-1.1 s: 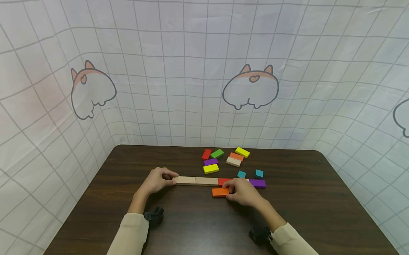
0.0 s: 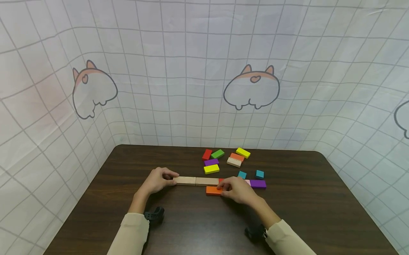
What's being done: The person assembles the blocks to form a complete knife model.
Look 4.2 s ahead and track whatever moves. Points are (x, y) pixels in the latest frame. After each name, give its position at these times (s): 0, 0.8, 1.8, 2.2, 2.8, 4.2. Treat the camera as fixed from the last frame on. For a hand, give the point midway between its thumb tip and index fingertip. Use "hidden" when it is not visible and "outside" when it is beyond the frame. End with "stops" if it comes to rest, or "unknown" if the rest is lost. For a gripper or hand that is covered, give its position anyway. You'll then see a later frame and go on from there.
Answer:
right hand: (218, 189) (215, 187) (215, 187) (216, 175) (214, 167) (216, 168)

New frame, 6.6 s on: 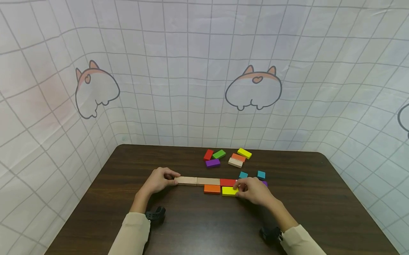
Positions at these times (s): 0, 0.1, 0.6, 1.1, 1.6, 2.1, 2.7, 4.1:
right hand: (234, 189) (233, 189) (232, 188) (232, 188) (238, 170) (238, 161) (235, 163) (236, 167)

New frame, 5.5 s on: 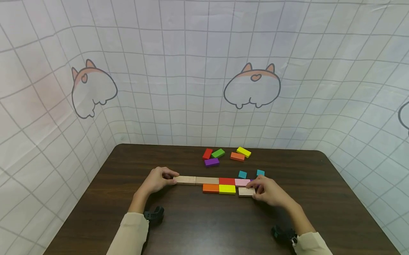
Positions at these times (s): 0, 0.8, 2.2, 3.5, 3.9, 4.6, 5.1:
right hand: (248, 189) (248, 189) (245, 188) (240, 156) (237, 156) (234, 158) (234, 160)

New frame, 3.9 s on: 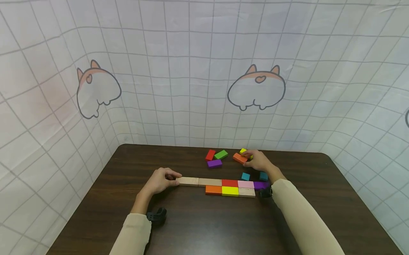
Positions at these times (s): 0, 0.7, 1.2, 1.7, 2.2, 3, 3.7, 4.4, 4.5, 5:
light orange rectangular block: (240, 159) (237, 161) (237, 163) (239, 169) (240, 185) (224, 202) (219, 202) (216, 200) stops
right hand: (240, 158) (237, 160) (237, 161) (239, 169) (240, 184) (225, 200) (222, 199) (219, 198) stops

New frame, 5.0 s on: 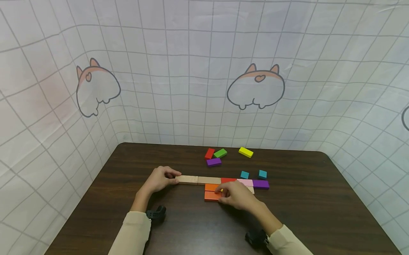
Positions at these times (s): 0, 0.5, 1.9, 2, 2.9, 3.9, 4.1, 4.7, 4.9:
purple rectangular block: (214, 162) (214, 162) (214, 162) (214, 162) (213, 165) (223, 171) (227, 177) (236, 195) (235, 198)
right hand: (216, 194) (216, 194) (216, 161) (216, 161) (215, 164) (224, 171) (228, 176) (236, 193) (236, 196)

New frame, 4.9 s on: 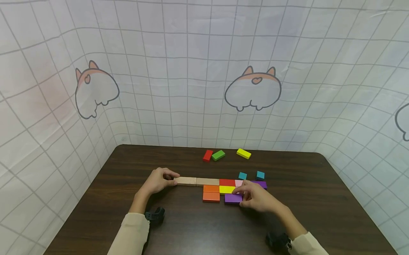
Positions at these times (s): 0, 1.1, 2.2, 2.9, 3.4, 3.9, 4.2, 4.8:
right hand: (234, 197) (233, 197) (230, 196) (239, 166) (244, 154) stops

